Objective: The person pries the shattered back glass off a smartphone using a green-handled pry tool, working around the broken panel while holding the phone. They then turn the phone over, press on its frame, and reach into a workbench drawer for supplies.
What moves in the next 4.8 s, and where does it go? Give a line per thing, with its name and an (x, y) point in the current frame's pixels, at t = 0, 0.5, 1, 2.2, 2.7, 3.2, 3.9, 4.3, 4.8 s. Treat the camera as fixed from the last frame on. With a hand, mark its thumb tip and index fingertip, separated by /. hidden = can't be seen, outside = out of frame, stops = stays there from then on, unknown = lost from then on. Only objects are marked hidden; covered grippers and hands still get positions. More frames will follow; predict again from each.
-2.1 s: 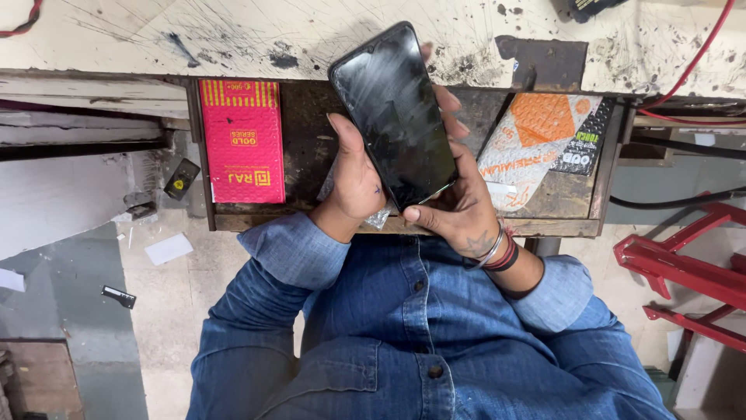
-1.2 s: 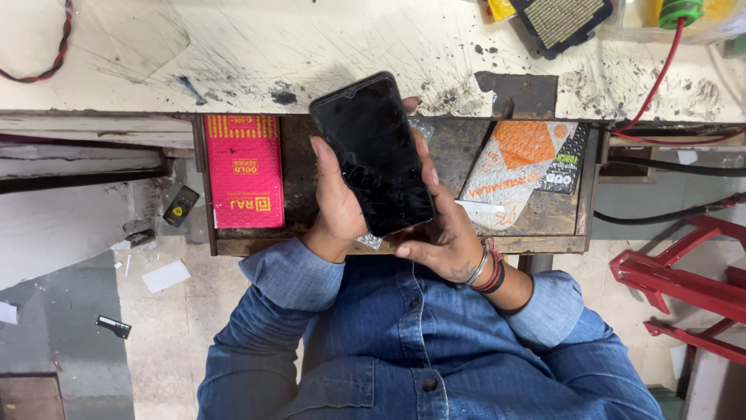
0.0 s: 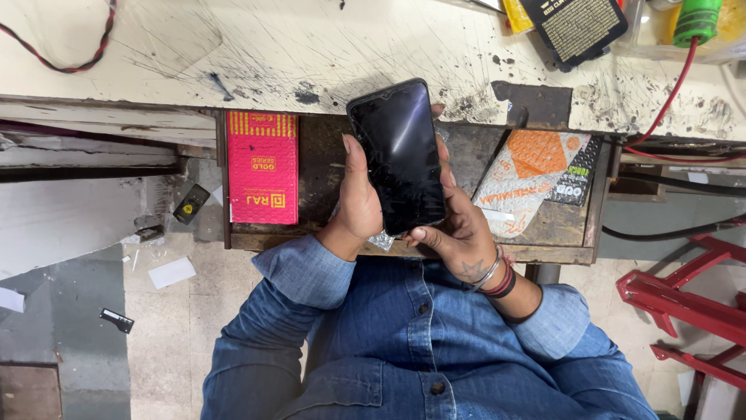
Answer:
black smartphone: (397, 156) (397, 156) (399, 158) (410, 154) (417, 167) (433, 169) (429, 171) stops
left hand: (336, 135)/(434, 114) (338, 137)/(433, 113) (339, 136)/(436, 116) (350, 131)/(435, 113) (365, 149)/(441, 129) (414, 157)/(406, 133) (396, 144)/(394, 131) (398, 145)/(389, 135) (391, 143)/(384, 141)
right hand: (416, 230)/(421, 178) (414, 231)/(418, 183) (414, 231)/(426, 169) (417, 222)/(424, 172) (440, 224)/(429, 166) (460, 205)/(443, 159) (452, 206)/(439, 163) stops

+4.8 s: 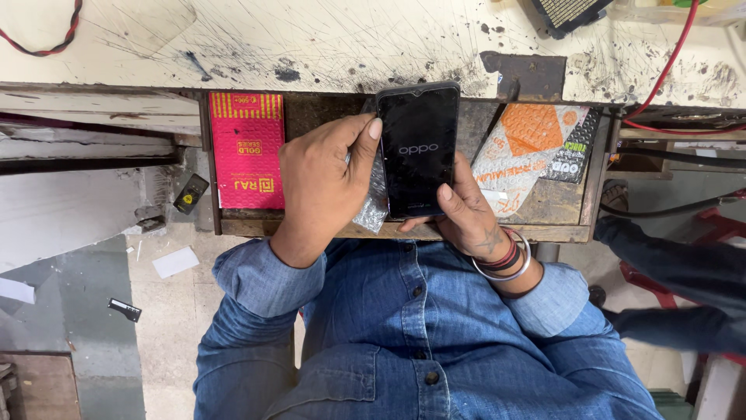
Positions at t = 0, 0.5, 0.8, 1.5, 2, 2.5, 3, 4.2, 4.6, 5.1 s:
black smartphone: (418, 149) (409, 154) (400, 163) (388, 199) (419, 197) (418, 199) (412, 196) (392, 231) (393, 232) (382, 226)
left hand: (380, 121)/(374, 120) (367, 124)/(365, 123) (346, 149)/(337, 122) (337, 210)/(408, 173) (432, 239)/(407, 147) (417, 232)/(418, 171) (408, 226)/(418, 171) (396, 213)/(421, 214) (399, 222)/(416, 225) (411, 213)/(431, 198)
right hand: (443, 186)/(429, 142) (438, 190)/(421, 150) (439, 193)/(412, 160) (435, 228)/(393, 198) (439, 231)/(451, 151) (448, 210)/(448, 177) (441, 215)/(441, 176) (444, 221)/(459, 201) (441, 224)/(449, 185) (440, 218)/(409, 202)

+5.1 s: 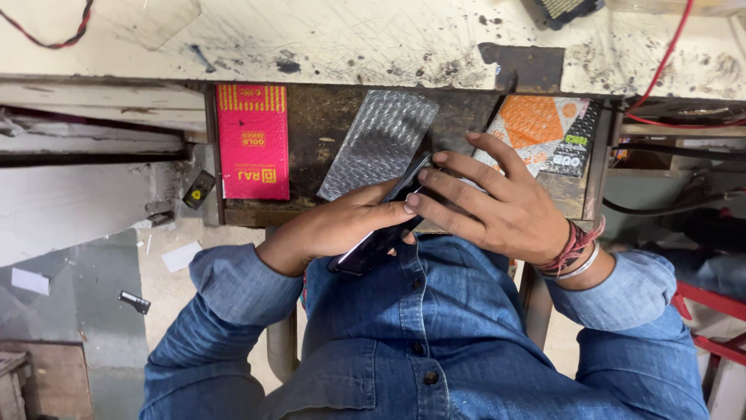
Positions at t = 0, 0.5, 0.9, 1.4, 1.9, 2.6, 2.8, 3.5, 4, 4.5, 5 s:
black smartphone: (382, 219) (388, 220) (378, 211) (395, 200) (398, 199) (397, 199) (396, 199) (390, 197) (383, 205) (387, 211) (386, 213)
left hand: (411, 206)/(433, 192) (394, 185)/(418, 179) (324, 178)/(389, 164) (342, 166)/(399, 155) (336, 160)/(399, 152) (366, 193)/(398, 155) (369, 204)/(395, 155) (356, 198)/(387, 155) (339, 207)/(379, 169) (349, 222)/(372, 198) (375, 215)/(368, 218)
right hand: (439, 211)/(409, 195) (433, 217)/(411, 194) (431, 220)/(411, 201) (437, 220)/(406, 194) (446, 224)/(405, 192) (445, 230)/(404, 192) (442, 227)/(400, 193) (426, 222)/(389, 188) (435, 196)/(429, 160) (443, 196)/(436, 187) (442, 175)/(429, 157)

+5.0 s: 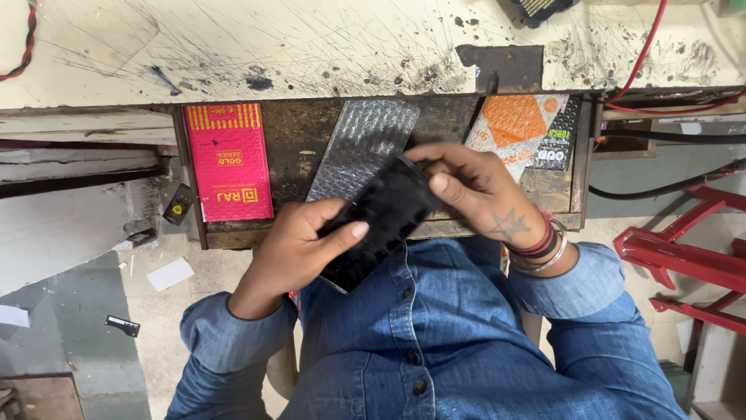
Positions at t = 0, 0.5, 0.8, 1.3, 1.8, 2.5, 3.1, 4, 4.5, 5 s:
black smartphone: (375, 224) (348, 196) (358, 175) (409, 179) (446, 144) (400, 162) stops
white utility knife: hidden (442, 167) (477, 50) (496, 53) stops
clear bubble wrap sleeve: (361, 149) (361, 149) (361, 149) (361, 149) (409, 176) (401, 182) (396, 184) (392, 177) stops
white wooden drawer: (84, 127) (84, 127) (84, 127) (84, 127) (84, 127) (84, 127) (84, 127) (32, 130) (19, 214) (13, 224)
left hand: (364, 227)/(357, 230) (335, 202)/(337, 194) (352, 180)/(347, 168) (384, 191)/(358, 170) (380, 179)/(383, 96) (382, 193)/(375, 106) (376, 206)/(357, 128) outside/(6, 106) (19, 228)/(38, 243) (41, 150)/outside
right hand: (428, 183)/(414, 164) (452, 173)/(459, 154) (489, 77)/(498, 57) (449, 183)/(442, 159) (490, 120)/(481, 100) (434, 135)/(424, 114) (435, 196)/(434, 118) (441, 179)/(454, 136) (442, 180)/(457, 138) (443, 178)/(460, 135)

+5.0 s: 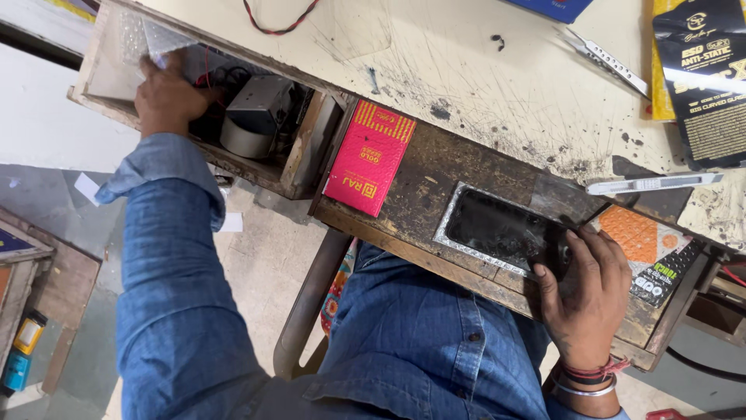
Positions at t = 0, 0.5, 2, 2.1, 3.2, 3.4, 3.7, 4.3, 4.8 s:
clear plastic bag: (157, 49) (153, 44) (171, 70) (171, 70) (151, 54) (156, 47) (157, 35) (163, 32) (200, 69)
orange and black multimeter: (140, 67) (140, 67) (140, 67) (140, 67) hidden hidden (197, 106) (175, 92) (156, 80)
left hand: (227, 90)/(173, 39) (169, 67)/(129, 30) (307, 128)/(312, 95) (309, 130)/(315, 95) (221, 53)/(166, 34) (221, 60)/(163, 25) (182, 29)/outside (167, 31)/(138, 10) (247, 75)/(233, 36)

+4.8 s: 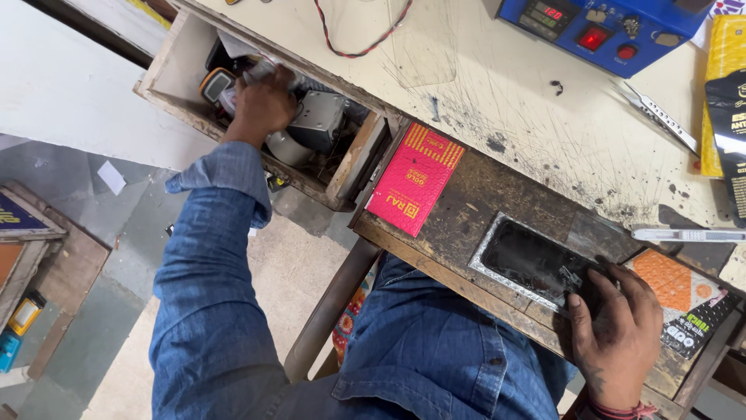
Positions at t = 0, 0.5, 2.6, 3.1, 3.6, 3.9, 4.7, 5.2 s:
clear plastic bag: (256, 79) (236, 89) hidden hidden hidden (242, 77) (240, 70) (228, 65)
roll of tape: (288, 147) hidden hidden hidden hidden hidden (281, 113) (287, 104)
left hand: (298, 90)/(289, 53) (296, 119)/(273, 87) unknown
right hand: (572, 296)/(593, 281) (569, 297)/(600, 276) (539, 296)/(583, 265) (532, 299)/(579, 267) (543, 301)/(587, 270) (550, 299)/(591, 267) (553, 294)/(591, 269) (558, 294)/(593, 269)

